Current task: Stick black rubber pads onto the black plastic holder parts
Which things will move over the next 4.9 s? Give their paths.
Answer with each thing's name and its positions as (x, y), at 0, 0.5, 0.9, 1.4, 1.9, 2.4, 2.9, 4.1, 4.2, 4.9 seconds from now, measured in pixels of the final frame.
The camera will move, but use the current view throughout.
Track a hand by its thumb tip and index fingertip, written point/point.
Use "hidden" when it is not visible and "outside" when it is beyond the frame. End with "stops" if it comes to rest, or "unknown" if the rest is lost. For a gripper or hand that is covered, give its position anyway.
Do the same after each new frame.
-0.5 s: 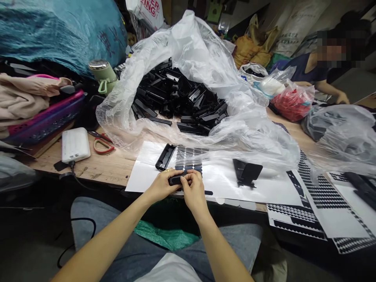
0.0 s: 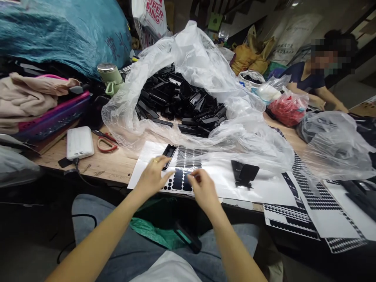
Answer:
black plastic holder part: (168, 154) (162, 154) (165, 176) (171, 179) (185, 180) (185, 181) (185, 182) (185, 185) (184, 192) hidden
black plastic holder part: (162, 122) (162, 122) (162, 122) (162, 122) (162, 122) (162, 122) (162, 122) (162, 122) (162, 122) (163, 114)
oblong black rubber pad: (208, 192) (208, 192) (208, 192) (208, 192) (207, 191) (207, 190) (200, 182) hidden hidden hidden
left hand: (174, 173)/(175, 161) (160, 157)/(161, 157) (166, 168)/(169, 172) (174, 170)/(174, 176) (184, 173)/(183, 176) (184, 173)/(183, 176) (185, 173)/(184, 178) (187, 176)/(188, 182) (184, 158)/(185, 164) (160, 119)/(159, 112)
right hand: (191, 177)/(190, 177) (174, 180)/(172, 182) (177, 171)/(177, 175) (183, 173)/(181, 176) (212, 192)/(211, 193) (213, 190)/(211, 193) (202, 179)/(205, 182) (202, 180)/(202, 174) (201, 189)/(199, 184) (165, 184)/(164, 183)

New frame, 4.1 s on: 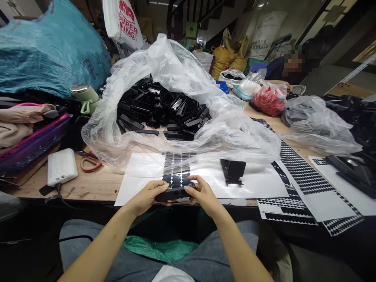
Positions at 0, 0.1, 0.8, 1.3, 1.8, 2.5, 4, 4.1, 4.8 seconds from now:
black plastic holder part: (173, 193) (173, 200) hidden hidden hidden hidden hidden hidden hidden
black plastic holder part: (147, 132) (147, 132) (145, 125) (156, 183) (156, 184) (165, 181) (164, 184) (161, 185) hidden
left hand: (171, 184)/(174, 190) (167, 166)/(170, 171) (142, 130)/(141, 123) (156, 182)/(159, 177) (158, 188)/(159, 177) (159, 188)/(160, 176) (160, 189)/(162, 177) (156, 193)/(160, 181) (141, 115)/(137, 116)
right hand: (187, 186)/(188, 179) (185, 196)/(185, 190) (152, 196)/(151, 195) (160, 188)/(160, 192) (165, 180)/(164, 185) (186, 178)/(187, 179) (177, 179)/(178, 183) (173, 180)/(179, 177) unknown

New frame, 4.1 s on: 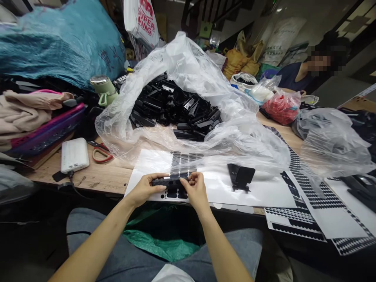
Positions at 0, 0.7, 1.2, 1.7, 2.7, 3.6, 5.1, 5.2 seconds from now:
black plastic holder part: hidden (147, 120) (170, 135) (158, 179) (175, 177) (173, 183) hidden hidden
pair of black plastic holder parts: hidden hidden (173, 134) (173, 161) (173, 161) (173, 161) (173, 157) (174, 163)
left hand: (167, 190)/(169, 178) (154, 110)/(150, 111) (164, 144)/(164, 125) (161, 172)/(163, 177) (175, 174)/(174, 178) (171, 176)/(173, 183) (176, 166)/(170, 166) (177, 169)/(170, 166)

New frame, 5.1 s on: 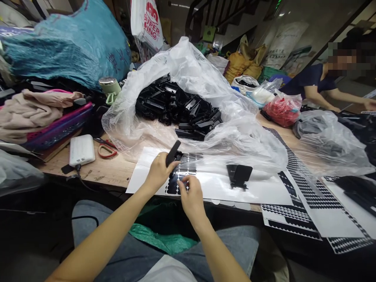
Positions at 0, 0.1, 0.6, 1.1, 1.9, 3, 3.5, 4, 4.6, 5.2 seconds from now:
pair of black plastic holder parts: (174, 154) (175, 161) (149, 153) (132, 158) (147, 161) (151, 164) (151, 173) (163, 177) (181, 181) (182, 181)
left hand: (176, 162)/(170, 162) (177, 166)/(171, 163) (150, 154)/(152, 155) (134, 161)/(135, 161) (152, 164)/(149, 163) (153, 166)/(153, 166) (146, 170)/(150, 173) (164, 174)/(166, 177) (181, 179)/(180, 181) (183, 179)/(180, 181)
right hand: (181, 182)/(182, 181) (173, 186)/(171, 187) (170, 180)/(169, 175) (150, 190)/(150, 178) (226, 176)/(226, 172) (239, 169)/(239, 168) (167, 187)/(166, 188) (174, 176)/(173, 180) (207, 183)/(210, 182) (210, 184)/(210, 184)

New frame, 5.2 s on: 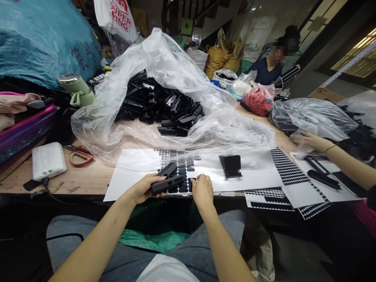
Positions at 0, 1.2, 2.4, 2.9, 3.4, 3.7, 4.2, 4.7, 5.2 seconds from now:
pair of black plastic holder parts: (167, 179) (173, 185) (179, 195) (179, 232) hidden hidden hidden hidden hidden
black plastic holder part: hidden hidden hidden (171, 132) (155, 132) (145, 165) (154, 180) (172, 182) (173, 181)
left hand: (167, 178)/(165, 180) (172, 182)/(174, 182) (178, 192)/(181, 190) (171, 139)/(169, 139) (158, 131)/(158, 131) (138, 160)/(140, 159) (152, 172)/(156, 171) (167, 176)/(167, 172) (172, 183)/(169, 174)
right hand: (195, 179)/(196, 179) (192, 184)/(192, 188) (186, 197)/(191, 185) (175, 224)/(174, 210) (156, 180)/(154, 178) (155, 180)/(155, 182) (165, 173)/(164, 177) (198, 160)/(200, 159) (197, 159)/(196, 162)

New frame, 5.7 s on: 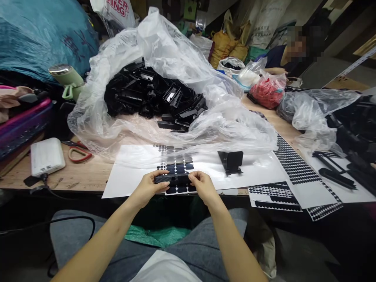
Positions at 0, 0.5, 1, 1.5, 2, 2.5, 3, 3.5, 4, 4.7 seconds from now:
black plastic holder part: (173, 180) (173, 180) (173, 180) (173, 180) (171, 177) (177, 214) hidden hidden hidden hidden
black plastic holder part: hidden hidden hidden hidden hidden (173, 126) (164, 131) (160, 168) (156, 171) (165, 172)
black plastic holder part: hidden hidden hidden hidden hidden hidden (174, 132) (176, 145) stops
left hand: (171, 182)/(169, 172) (171, 183)/(169, 172) (170, 183)/(169, 172) (170, 183)/(169, 172) (168, 182)/(167, 173) (173, 122)/(171, 124) (164, 135)/(160, 128) (153, 175)/(151, 166) (154, 176)/(154, 164) (158, 177)/(157, 166)
right hand: (189, 174)/(190, 178) (189, 174)/(189, 178) (190, 174)/(189, 178) (189, 174)/(189, 177) (187, 174)/(190, 174) (173, 220)/(175, 220) (157, 189)/(154, 189) (157, 184)/(155, 187) (167, 166)/(165, 170) (192, 167)/(193, 167)

